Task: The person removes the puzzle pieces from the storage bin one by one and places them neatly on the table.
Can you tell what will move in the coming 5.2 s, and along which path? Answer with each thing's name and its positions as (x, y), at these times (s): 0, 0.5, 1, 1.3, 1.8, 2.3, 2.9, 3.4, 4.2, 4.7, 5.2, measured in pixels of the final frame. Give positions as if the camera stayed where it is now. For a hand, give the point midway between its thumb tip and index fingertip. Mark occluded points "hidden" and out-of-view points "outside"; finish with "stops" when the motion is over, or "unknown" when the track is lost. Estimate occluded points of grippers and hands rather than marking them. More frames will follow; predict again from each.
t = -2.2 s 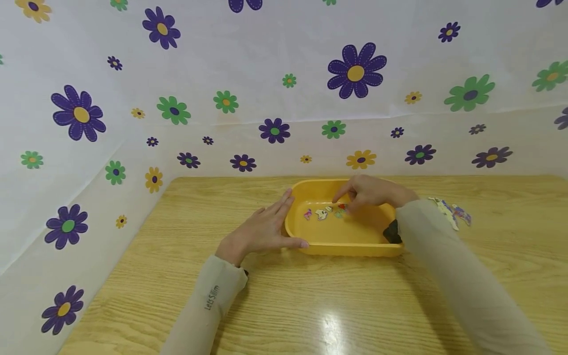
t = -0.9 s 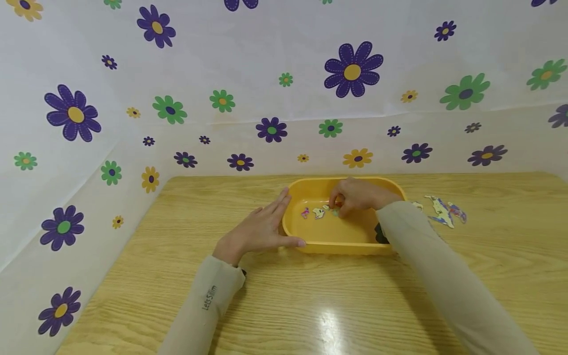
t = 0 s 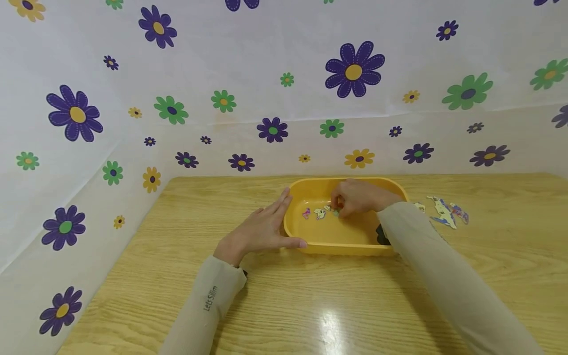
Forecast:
small green puzzle piece: (335, 214) (331, 206) (345, 191) (355, 184) (370, 182) (392, 180) (420, 183) (448, 189) (469, 206) (474, 208) (474, 211)
right hand: (337, 212) (335, 204) (347, 192) (355, 184) (370, 183) (389, 182) (417, 185) (444, 190) (466, 204) (470, 209) (463, 194)

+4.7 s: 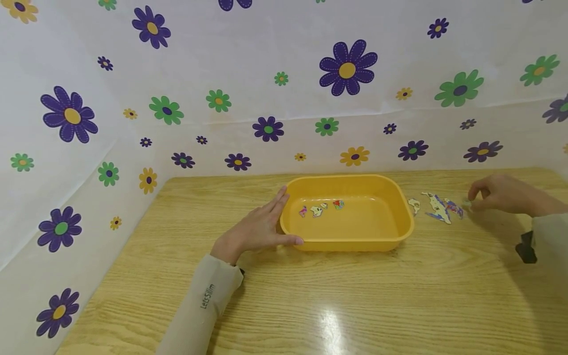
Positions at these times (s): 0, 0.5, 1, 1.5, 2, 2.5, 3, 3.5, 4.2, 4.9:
right hand: (464, 205) (457, 190) (426, 175) (398, 171) (369, 173) (343, 176) (323, 186) (313, 196) (307, 209) (305, 211)

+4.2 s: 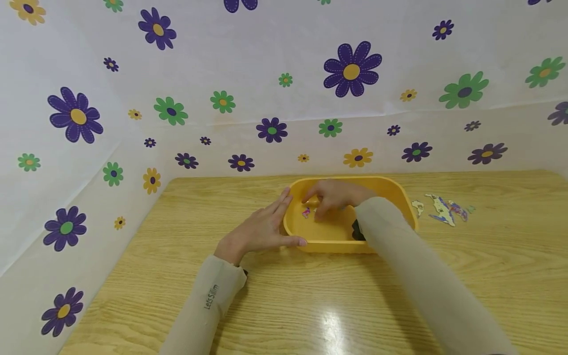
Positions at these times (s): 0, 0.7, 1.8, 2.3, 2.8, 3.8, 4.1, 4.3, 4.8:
small pink puzzle piece: (306, 212) (306, 212) (303, 215) (302, 214) (301, 215) (299, 208) (308, 201) (317, 197) (335, 188)
right hand: (311, 210) (309, 212) (308, 210) (310, 208) (304, 215) (300, 210) (308, 201) (316, 198) (335, 190)

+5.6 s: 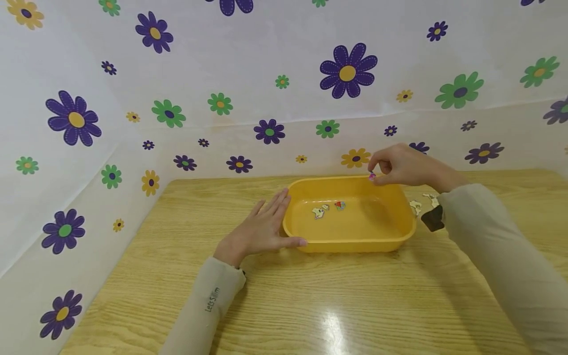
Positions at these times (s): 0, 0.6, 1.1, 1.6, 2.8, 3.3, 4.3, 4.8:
small pink puzzle piece: (372, 177) (406, 179) (445, 187) (472, 197) (482, 209) stops
right hand: (369, 180) (402, 182) (439, 189) (467, 199) (473, 191) (435, 174) (376, 169) (350, 178)

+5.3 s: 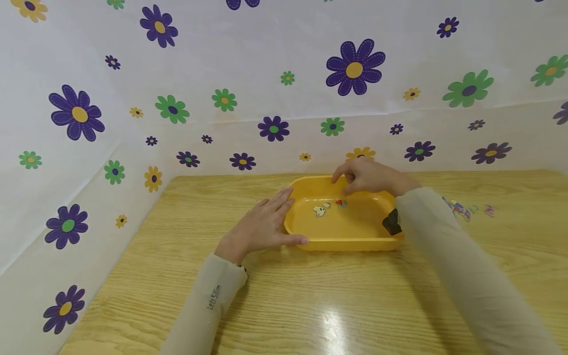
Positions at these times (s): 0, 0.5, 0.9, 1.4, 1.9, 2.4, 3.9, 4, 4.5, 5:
small whitish puzzle piece: (327, 205) (327, 205) (327, 205) (327, 205) (327, 205) (325, 201) (370, 180) (374, 179) (400, 180) (427, 183)
right hand: (337, 188) (330, 201) (325, 205) (325, 206) (326, 206) (325, 200) (368, 182) (372, 182) (396, 183) (421, 186)

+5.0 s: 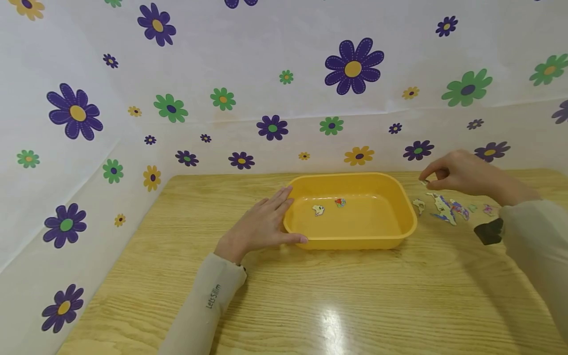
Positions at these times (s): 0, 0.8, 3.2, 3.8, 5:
small whitish puzzle piece: (425, 182) (465, 190) (498, 208) stops
right hand: (419, 185) (459, 191) (481, 183) (438, 166) (354, 167)

